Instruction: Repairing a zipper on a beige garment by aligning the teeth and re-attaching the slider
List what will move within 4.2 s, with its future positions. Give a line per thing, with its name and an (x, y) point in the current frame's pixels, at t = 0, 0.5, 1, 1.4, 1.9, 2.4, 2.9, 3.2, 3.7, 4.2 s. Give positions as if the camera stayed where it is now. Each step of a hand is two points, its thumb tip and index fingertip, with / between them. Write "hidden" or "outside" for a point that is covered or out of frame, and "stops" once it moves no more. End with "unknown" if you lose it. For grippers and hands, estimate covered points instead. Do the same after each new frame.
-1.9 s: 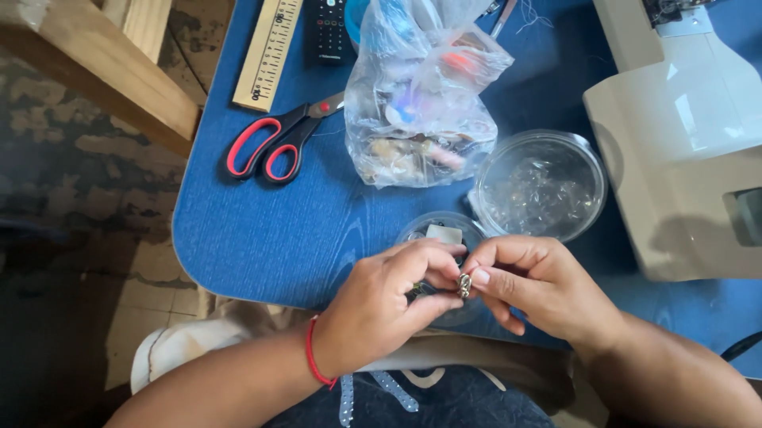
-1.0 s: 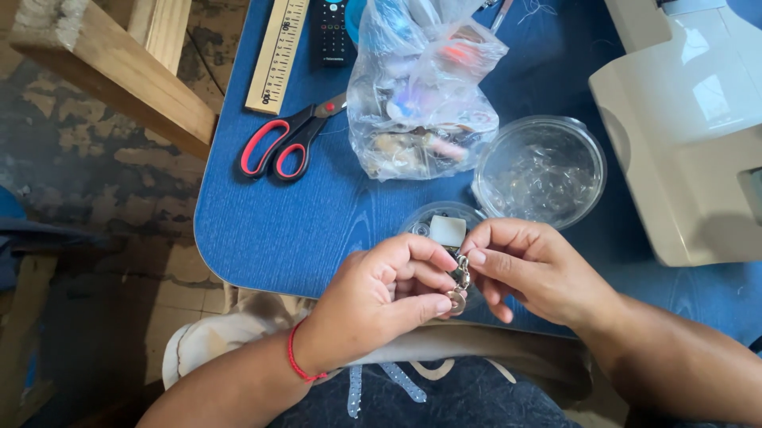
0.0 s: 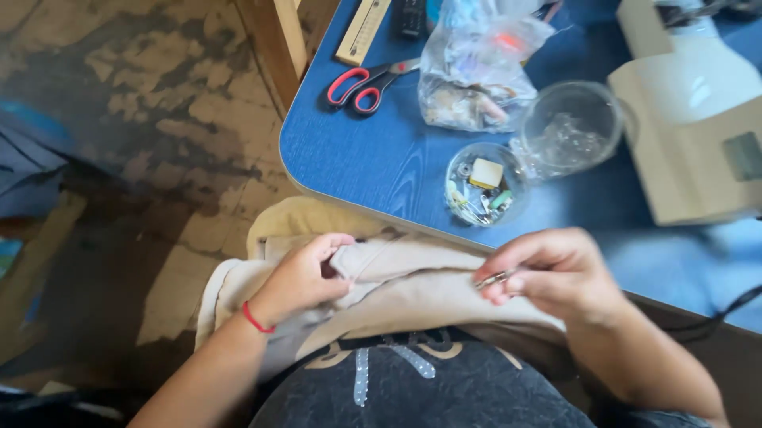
beige jacket: (393, 285) (395, 317) (395, 320) (375, 328) (333, 350) (333, 313) (315, 314) (336, 338) (304, 407) (331, 384)
metal zipper slider with ring pull: (493, 279) (474, 387) (450, 386) hidden hidden hidden hidden hidden hidden hidden
left hand: (349, 285)/(354, 240) (366, 326)/(379, 312) (346, 345)/(378, 334) (348, 344)/(351, 345) (370, 420)/(378, 414) (252, 267)/(246, 251) (193, 322)/(211, 288) (177, 275)/(262, 275) outside (60, 326)/(94, 293)
right hand: (509, 289)/(491, 271) (480, 387)/(457, 378) (463, 377)/(446, 371) (487, 338)/(490, 338) (472, 352)/(458, 346) (457, 281)/(456, 275) (467, 260)/(467, 261) (441, 339)/(423, 340) (484, 341)/(469, 339) outside

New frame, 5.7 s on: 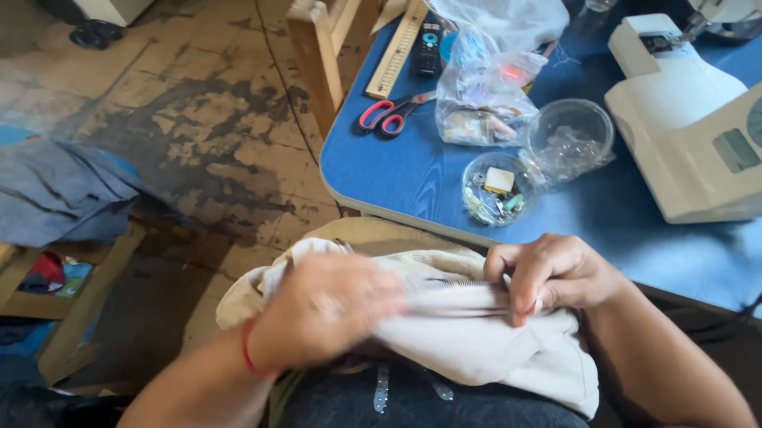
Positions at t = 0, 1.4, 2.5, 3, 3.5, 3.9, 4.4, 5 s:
beige jacket: (423, 321) (318, 281) (315, 258) (329, 253) (330, 251) (323, 249) (332, 241) (338, 236)
metal zipper slider with ring pull: hidden (437, 299) (447, 257) (448, 252) (443, 255) (439, 257) (431, 254) (440, 255)
left hand: (398, 300)/(404, 293) (424, 302)/(393, 305) (411, 268)/(377, 276) (421, 262)/(386, 272) (422, 259)/(389, 269) (422, 262)/(386, 271) (431, 268)/(390, 269) (436, 276)/(392, 273)
right hand: (532, 301)/(523, 308) (453, 314)/(442, 288) (448, 264)/(450, 254) (459, 255)/(439, 247) (450, 266)/(434, 248) (442, 268)/(433, 244) (437, 253)/(427, 240) (446, 256)/(450, 253)

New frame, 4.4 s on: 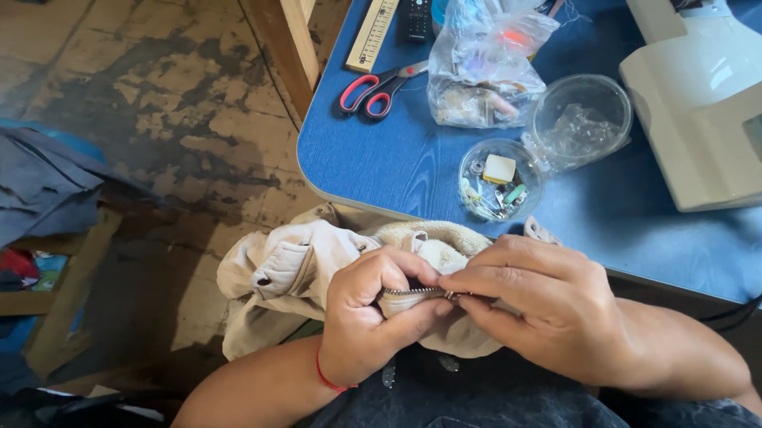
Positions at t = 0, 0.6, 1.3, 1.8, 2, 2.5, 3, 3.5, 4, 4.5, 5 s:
beige jacket: (327, 276) (334, 272) (336, 276) (336, 276) (337, 277) (323, 284) (320, 289) (321, 298) stops
metal zipper slider with ring pull: (450, 294) (461, 295) (462, 300) (465, 297) (465, 299) (465, 307) (467, 313) (473, 319) (467, 317) (471, 319) (469, 310)
left hand: (448, 304)/(399, 307) (456, 318)/(401, 313) (458, 312)/(400, 315) (458, 310)/(401, 313) (456, 313)/(404, 314) (448, 311)/(409, 318) (455, 323)/(410, 333) (460, 324)/(427, 333) (455, 322)/(417, 333) (459, 330)/(431, 331) (453, 328)/(417, 318)
right hand: (457, 291)/(445, 276) (468, 296)/(474, 294) (469, 306)/(468, 283) (471, 304)/(463, 287) (466, 307)/(470, 288) (467, 313)/(467, 301) (470, 316)/(473, 311) (480, 323)/(472, 320) (476, 323)/(468, 312) (482, 323)/(479, 312) (479, 319)/(470, 303)

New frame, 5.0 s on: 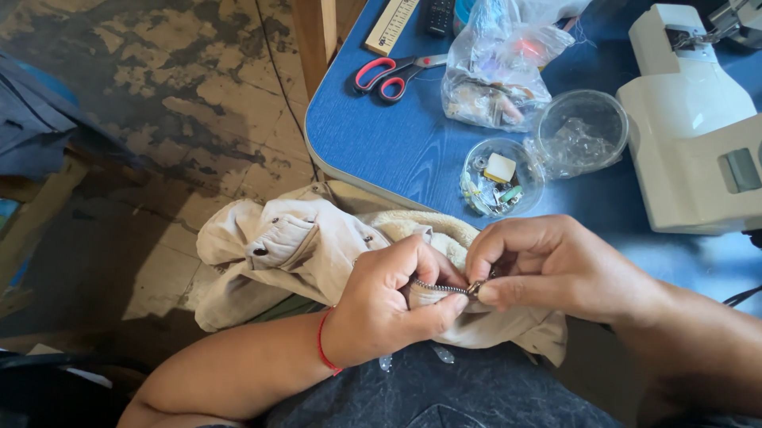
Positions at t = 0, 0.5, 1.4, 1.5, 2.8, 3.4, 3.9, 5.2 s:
beige jacket: (333, 262) (326, 260) (315, 261) (315, 261) (310, 262) (314, 263) (315, 260) (356, 244)
metal zipper slider with ring pull: (474, 288) (476, 285) (477, 286) (478, 290) (481, 311) (471, 306) (470, 311) (480, 287)
left hand: (460, 301)/(425, 288) (457, 294)/(422, 283) (460, 292)/(419, 301) (459, 295)/(419, 304) (456, 316)/(424, 308) (452, 308)/(419, 305) (449, 320)/(425, 318) (462, 293)/(437, 283)
right hand: (482, 297)/(475, 282) (485, 295)/(471, 275) (485, 296)/(488, 288) (483, 298)/(486, 287) (485, 318)/(484, 308) (478, 315)/(481, 300) (472, 316)/(478, 304) (484, 289)/(485, 286)

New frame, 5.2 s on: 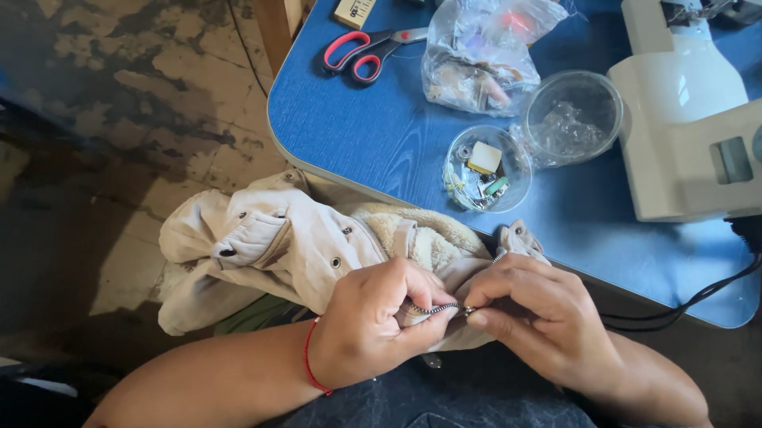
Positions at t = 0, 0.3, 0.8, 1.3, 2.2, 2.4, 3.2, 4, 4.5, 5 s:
beige jacket: (327, 262) (327, 261) (323, 260) (354, 243) (376, 182) (374, 182) (368, 180) stops
metal zipper slider with ring pull: (469, 310) (472, 309) (465, 296) (629, 206) hidden hidden hidden hidden hidden hidden
left hand: (449, 315)/(421, 305) (450, 316)/(423, 306) (443, 303)/(418, 287) (453, 305)/(425, 284) (465, 236)/(479, 194) (464, 234)/(481, 188) (458, 230)/(476, 176) (453, 228)/(476, 184) (454, 229)/(478, 196) (455, 228)/(479, 203)
right hand: (474, 314)/(474, 307) (479, 311)/(478, 306) (472, 295)/(474, 302) (615, 212)/(621, 207) (508, 147)/(506, 123) (570, 147)/(541, 148) (521, 162)/(527, 174) (507, 146)/(496, 140) (491, 177)/(514, 175) (498, 148)/(500, 144)

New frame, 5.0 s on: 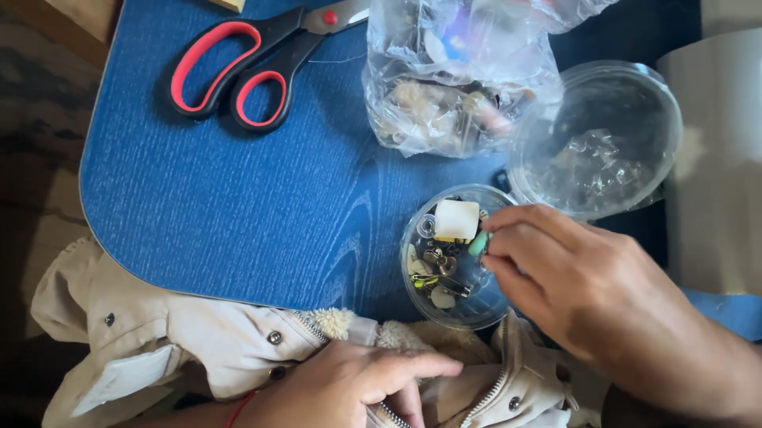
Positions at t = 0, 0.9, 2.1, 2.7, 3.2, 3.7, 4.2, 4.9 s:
beige jacket: (268, 351) (253, 369) (251, 375) (264, 336) (261, 333) (253, 338) (251, 340) (244, 338)
cluster of sliders with yellow pull: (425, 282) (425, 282) (425, 282) (419, 271) (464, 235) (501, 234) (433, 287) hidden
small white square piece: (456, 219) (456, 219) (456, 219) (456, 219) (456, 219) (456, 219) (445, 215) (446, 294)
left hand: outside/(460, 370) outside/(454, 400) outside/(469, 349) (410, 422)/(450, 316) (411, 408)/(452, 318) (408, 421)/(449, 316) (406, 421)/(451, 325) (402, 399)/(456, 321)
right hand: (491, 271)/(495, 261) (531, 314)/(510, 300) (539, 317)/(560, 318) (440, 273)/(426, 248) (486, 232)/(476, 215) (515, 229)/(503, 224) (474, 253)/(449, 210) (489, 320)/(462, 264)

